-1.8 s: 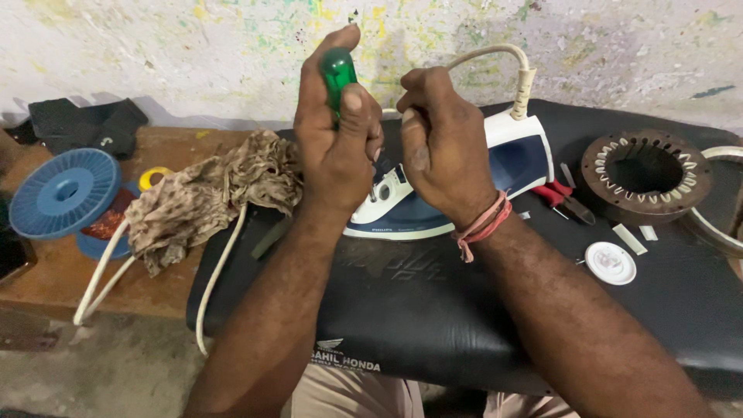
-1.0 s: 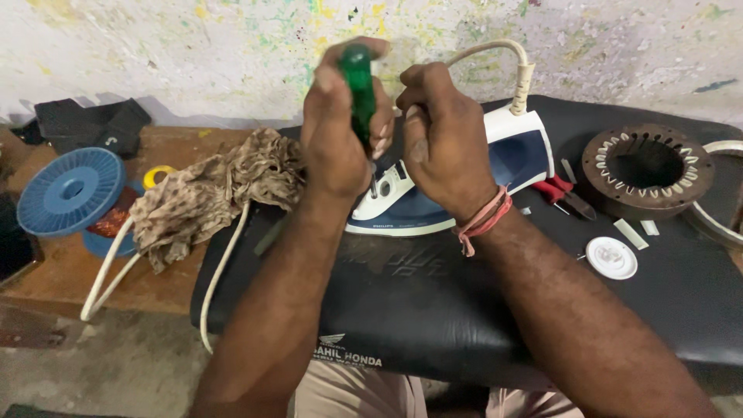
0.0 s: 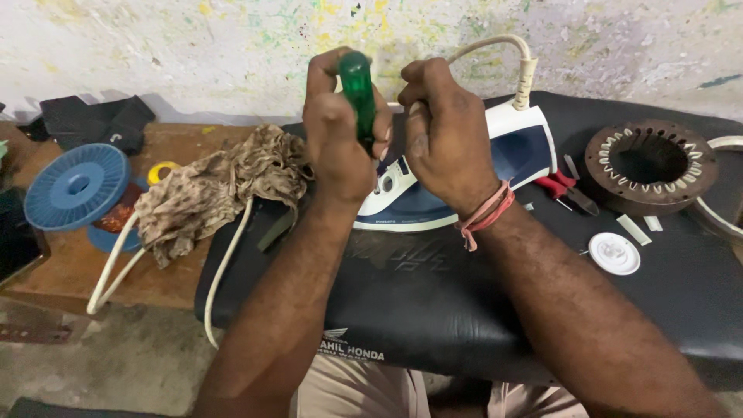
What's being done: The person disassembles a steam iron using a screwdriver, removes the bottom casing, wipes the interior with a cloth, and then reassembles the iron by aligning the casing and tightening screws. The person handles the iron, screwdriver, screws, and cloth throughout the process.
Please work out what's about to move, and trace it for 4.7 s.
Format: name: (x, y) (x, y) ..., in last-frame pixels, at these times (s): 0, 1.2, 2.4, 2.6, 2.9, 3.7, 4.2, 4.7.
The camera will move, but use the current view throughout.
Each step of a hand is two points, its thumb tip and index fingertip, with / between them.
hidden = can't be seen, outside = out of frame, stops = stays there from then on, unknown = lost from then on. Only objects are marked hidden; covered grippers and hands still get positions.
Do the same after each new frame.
green-handled screwdriver: (365, 118) (375, 118) (367, 127) (356, 137) (357, 135) (367, 128) (364, 130) (372, 129)
blue and white steam iron: (472, 175) (468, 172) (446, 183) (453, 182) (451, 182) (453, 184) stops
left hand: (333, 107)/(369, 72) (334, 91)/(395, 113) (364, 160)/(391, 109) (421, 197)/(411, 149) (419, 203)/(415, 163) (418, 204)/(416, 154) (420, 203)/(415, 154) (420, 202)/(409, 155)
right hand: (425, 104)/(413, 73) (415, 101)/(406, 77) (358, 108)/(308, 76) (336, 121)/(294, 87) (322, 126)/(307, 64) (357, 126)/(333, 63) (346, 126)/(326, 54) (352, 117)/(338, 52)

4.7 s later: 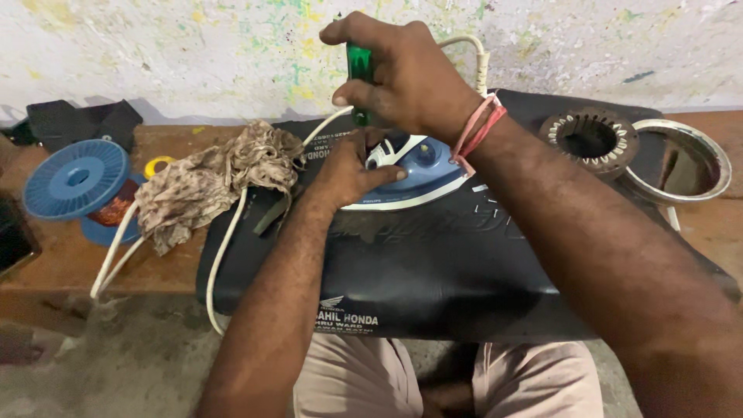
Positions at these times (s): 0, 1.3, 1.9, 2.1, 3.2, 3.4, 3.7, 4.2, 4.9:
right hand: (344, 95)/(332, 38) (344, 89)/(328, 30) (342, 92)/(323, 40) (339, 97)/(334, 37) (339, 81)/(322, 28) (339, 88)/(319, 39) (349, 90)/(322, 41) (338, 90)/(310, 30) (343, 92)/(332, 18)

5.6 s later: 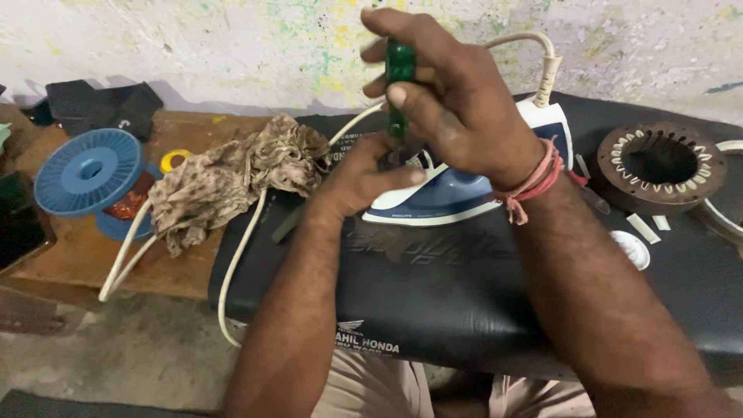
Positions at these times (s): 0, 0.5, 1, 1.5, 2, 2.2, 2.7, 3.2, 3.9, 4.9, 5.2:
green-handled screwdriver: (398, 107) (405, 122) (399, 122) (408, 122) (404, 122) (406, 123) (403, 125) (409, 125) (416, 123) (397, 115) (416, 84)
left hand: (418, 178)/(422, 156) (381, 142)/(403, 126) (394, 141)/(413, 133) stops
right hand: (388, 96)/(375, 26) (391, 108)/(385, 78) (387, 118)/(362, 83) (387, 114)/(388, 88) (385, 112)/(378, 87) (392, 123)/(370, 85) (391, 119)/(385, 87) (396, 124)/(363, 85) (396, 117)/(383, 88) (363, 106)/(350, 51) (385, 62)/outside

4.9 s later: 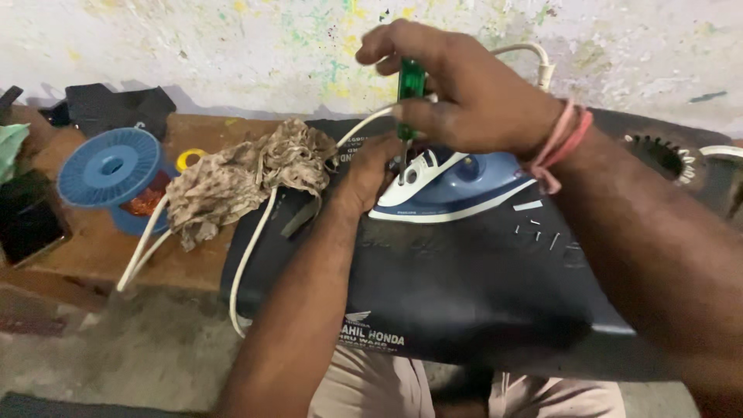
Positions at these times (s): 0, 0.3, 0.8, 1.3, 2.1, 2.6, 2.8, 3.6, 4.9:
green-handled screwdriver: (407, 116) (427, 86) (432, 181) (435, 249) stops
blue and white steam iron: (470, 172) (463, 178) (478, 169) (472, 167) (478, 161) (482, 157) (479, 162) (474, 162) (475, 168)
left hand: (405, 141)/(423, 137) (404, 142)/(421, 134) (405, 143)/(426, 134) (405, 137)/(427, 135) (403, 127)/(423, 129) (375, 144)/(387, 144) (378, 154)/(389, 144) (386, 159)/(398, 154) (381, 165)/(388, 153)
right hand: (384, 103)/(374, 53) (410, 60)/outside (406, 274)/(371, 241) (474, 158)/(451, 122) (480, 148)/(463, 108) (488, 135)/(478, 100) (489, 140)/(475, 99) (480, 148)/(468, 109) (475, 165)/(470, 125)

